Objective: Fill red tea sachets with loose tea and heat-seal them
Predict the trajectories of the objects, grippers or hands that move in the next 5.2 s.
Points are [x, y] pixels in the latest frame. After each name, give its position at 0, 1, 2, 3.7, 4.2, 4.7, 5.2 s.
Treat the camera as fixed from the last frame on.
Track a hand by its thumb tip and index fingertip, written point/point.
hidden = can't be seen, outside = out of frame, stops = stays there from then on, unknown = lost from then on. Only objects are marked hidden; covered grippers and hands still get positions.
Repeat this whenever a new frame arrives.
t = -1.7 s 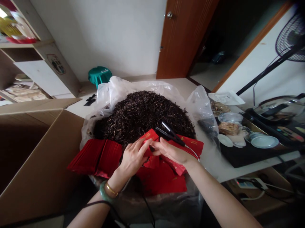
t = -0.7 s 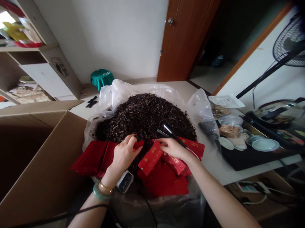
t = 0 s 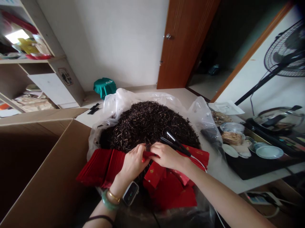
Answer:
red tea sachet with gold label: [148, 156] [146, 152] stops
pinch of dark tea leaves: hidden hidden [146, 138] hidden [147, 137] [142, 143] [147, 144]
left hand: [145, 156]/[146, 150] [144, 154]/[144, 148] [145, 152]/[141, 142] [142, 153]/[139, 140] [143, 153]/[139, 139] [143, 152]/[138, 139] [144, 152]/[141, 141]
right hand: [150, 157]/[147, 157] [154, 139]/[148, 131] [145, 143]/[144, 138] unknown

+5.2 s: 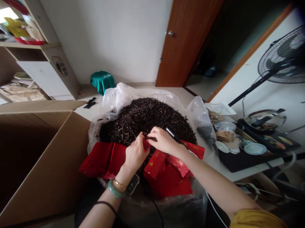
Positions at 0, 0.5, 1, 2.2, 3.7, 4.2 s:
red tea sachet with gold label: [146, 144] [147, 144] [151, 149] [159, 153] [153, 153] [157, 161]
black handheld heat sealer: [173, 136] [173, 136] [173, 136] [173, 136] [176, 131] [164, 147]
left hand: [145, 145]/[143, 134] [146, 145]/[144, 136] [151, 149]/[151, 135] [163, 153]/[161, 149] [162, 153]/[159, 150] [166, 159]/[162, 157]
right hand: [148, 140]/[146, 141] [151, 136]/[146, 132] [153, 139]/[150, 138] [164, 139]/[165, 143] [174, 136]/[174, 126] [163, 151]/[158, 144]

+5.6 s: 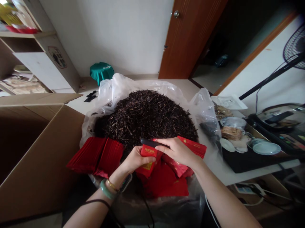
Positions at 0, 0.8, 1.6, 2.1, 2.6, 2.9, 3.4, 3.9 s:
red tea sachet with gold label: [147, 161] [145, 160] [130, 151] [126, 155] [120, 153] stops
red tea sachet with gold label: [151, 161] [151, 161] [151, 161] [151, 161] [152, 158] [148, 136] [150, 152] [145, 144]
black handheld heat sealer: [155, 144] [157, 136] [171, 131] [172, 134] [178, 136] stops
left hand: [157, 159]/[155, 154] [151, 146]/[148, 147] [132, 133]/[130, 144] [135, 138]/[136, 134] [150, 153]/[149, 142] [135, 135]/[136, 132] [153, 149]/[155, 149] [145, 141]/[150, 143]
right hand: [155, 147]/[151, 142] [156, 143]/[153, 134] [168, 138]/[169, 128] [166, 140]/[166, 133] [159, 145]/[155, 145] [158, 148]/[155, 153] [153, 145]/[151, 129] [151, 147]/[152, 131]

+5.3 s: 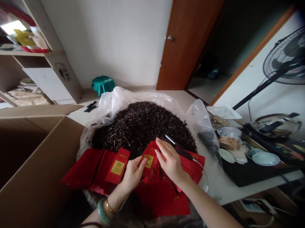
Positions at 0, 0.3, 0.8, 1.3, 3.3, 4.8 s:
red tea sachet with gold label: [149, 160] [148, 159] [150, 157] [147, 160] [149, 161] [144, 155]
left hand: [149, 158]/[149, 166] [148, 158]/[149, 165] [145, 157]/[149, 160] [145, 155]/[146, 163] [146, 166]/[150, 164] [145, 160]/[144, 155]
right hand: [157, 151]/[155, 139] [156, 151]/[152, 143] [154, 155]/[157, 165] [152, 162]/[150, 166] unknown

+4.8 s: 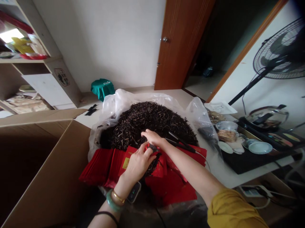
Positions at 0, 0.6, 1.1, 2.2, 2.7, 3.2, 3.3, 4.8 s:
red tea sachet with gold label: [152, 151] [149, 150] [146, 148] [146, 147] [146, 148] [146, 148] [145, 148] [154, 152]
pinch of dark tea leaves: [144, 139] [153, 136] [152, 140] [150, 142] [148, 142] hidden hidden hidden
left hand: [153, 155]/[152, 151] [151, 153]/[150, 147] [149, 151]/[150, 147] [150, 150]/[149, 148] [149, 150]/[149, 147] [147, 148]/[147, 148] [149, 150]/[148, 149] [156, 161]/[151, 157]
right hand: [146, 142]/[142, 138] [151, 140]/[149, 136] [152, 144]/[147, 139] [153, 143]/[144, 140] [150, 143]/[143, 142] [148, 149]/[148, 147] [151, 153]/[149, 151] [160, 149]/[162, 154]

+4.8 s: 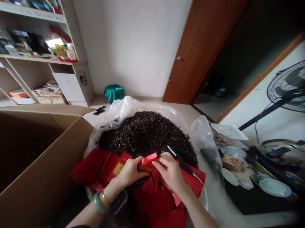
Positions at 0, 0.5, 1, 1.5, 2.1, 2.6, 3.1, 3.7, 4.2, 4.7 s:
red tea sachet with gold label: [148, 162] [150, 162] [148, 169] [148, 173] [145, 172] [145, 174] [146, 175] [144, 172] [148, 177] [148, 180]
black handheld heat sealer: [179, 160] [179, 160] [179, 160] [179, 160] [179, 160] [179, 160] [179, 160] [174, 155] [159, 163] [154, 165]
left hand: [148, 173]/[144, 168] [150, 173]/[145, 168] [152, 177]/[149, 168] [150, 161]/[152, 162] [146, 158]/[148, 162] [150, 163]/[148, 162] [152, 166]/[151, 161] [152, 167]/[151, 165] [157, 175]/[156, 172] [158, 177]/[155, 175]
right hand: [154, 161]/[155, 167] [151, 162]/[152, 158] [150, 166]/[147, 164] [153, 162]/[152, 149] [150, 162]/[153, 165] [151, 162]/[150, 162] [149, 163]/[149, 166] [172, 160]/[174, 148] [158, 171]/[155, 155] [153, 170]/[149, 162]

